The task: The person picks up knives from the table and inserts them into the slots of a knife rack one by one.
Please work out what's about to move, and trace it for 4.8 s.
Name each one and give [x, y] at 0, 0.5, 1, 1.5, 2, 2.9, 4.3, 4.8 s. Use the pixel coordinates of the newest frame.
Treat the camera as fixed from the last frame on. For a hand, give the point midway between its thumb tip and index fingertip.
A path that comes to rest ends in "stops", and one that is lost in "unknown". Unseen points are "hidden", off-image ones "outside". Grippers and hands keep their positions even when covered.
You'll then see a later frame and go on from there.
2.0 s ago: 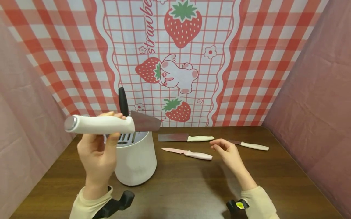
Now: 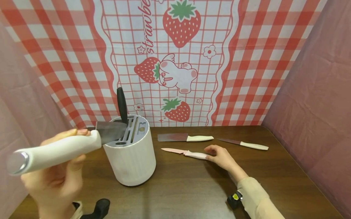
large white-handled knife with steel end cap: [94, 139] [95, 135] [95, 131] [97, 119] [106, 122] [113, 125] [120, 127] [121, 128]
small pink knife: [186, 153] [186, 153] [186, 153] [186, 153] [187, 153] [187, 153] [189, 148] [190, 146]
right hand: [208, 153] [208, 154] [208, 154] [208, 155] [209, 156] [209, 154] [209, 143] [209, 139]

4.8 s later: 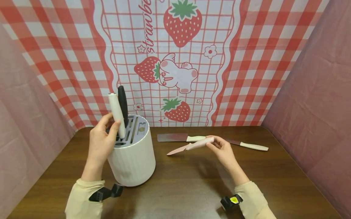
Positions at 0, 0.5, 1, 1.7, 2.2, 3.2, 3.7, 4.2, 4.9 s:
small pink knife: [190, 147] [191, 145] [193, 144] [196, 143] [196, 145] [196, 146] [191, 147] [187, 147] [183, 148]
left hand: [122, 117] [123, 118] [122, 119] [119, 119] [121, 120] [149, 130] [170, 138] [186, 144] [188, 146]
right hand: [210, 139] [209, 136] [208, 133] [206, 132] [205, 131] [200, 131] [197, 131] [192, 133] [189, 137]

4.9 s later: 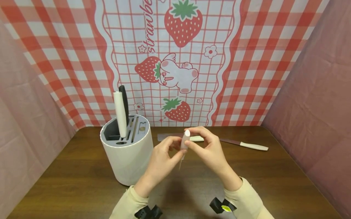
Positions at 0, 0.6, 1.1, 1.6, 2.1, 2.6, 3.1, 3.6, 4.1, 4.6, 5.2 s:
small pink knife: [184, 147] [181, 148] [176, 146] [171, 142] [162, 136] [149, 126] [138, 120] [129, 117] [123, 116] [122, 115] [124, 117]
left hand: [188, 145] [186, 147] [180, 145] [174, 142] [163, 134] [150, 126] [138, 121] [127, 118] [122, 117] [121, 117] [124, 118]
right hand: [189, 137] [189, 137] [194, 140] [198, 142] [204, 143] [215, 142] [224, 141] [234, 140] [241, 139] [248, 137] [254, 140]

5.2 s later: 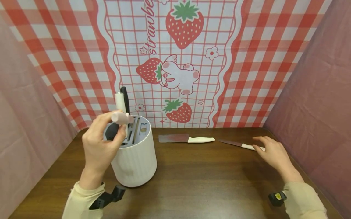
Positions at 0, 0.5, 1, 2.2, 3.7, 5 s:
small pink knife: [126, 119] [128, 122] [129, 122] [134, 120] stops
slim cream-handled utility knife: [244, 145] [244, 145] [243, 145] [242, 144] [244, 145] [242, 137]
left hand: [125, 119] [130, 121] [133, 121] [136, 119] [134, 120] [140, 127]
right hand: [256, 142] [257, 143] [259, 145] [261, 152] [262, 153] [265, 140]

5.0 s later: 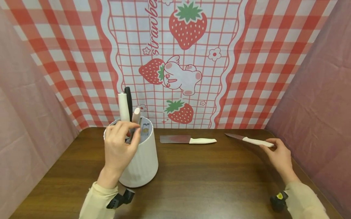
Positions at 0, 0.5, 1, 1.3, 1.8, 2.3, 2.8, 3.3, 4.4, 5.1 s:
slim cream-handled utility knife: [246, 139] [246, 137] [245, 132] [243, 134] [238, 137] [233, 142] [224, 151] [212, 156] [195, 160] [190, 157]
left hand: [143, 127] [149, 131] [158, 136] [161, 139] [169, 144] [174, 148] [177, 148] [182, 149] [193, 153] [194, 155]
right hand: [267, 142] [265, 138] [265, 131] [262, 128] [253, 127] [242, 129] [232, 132] [218, 138] [198, 142] [196, 143]

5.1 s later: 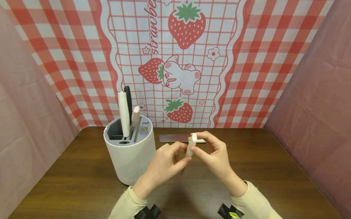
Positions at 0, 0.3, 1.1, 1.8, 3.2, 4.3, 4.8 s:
slim cream-handled utility knife: [189, 155] [186, 155] [184, 155] [174, 148] [156, 133] [136, 125] [127, 125]
left hand: [193, 153] [191, 154] [189, 153] [177, 147] [158, 131] [136, 123] [124, 122]
right hand: [194, 142] [194, 142] [199, 138] [202, 136] [206, 136] [209, 139] [211, 140]

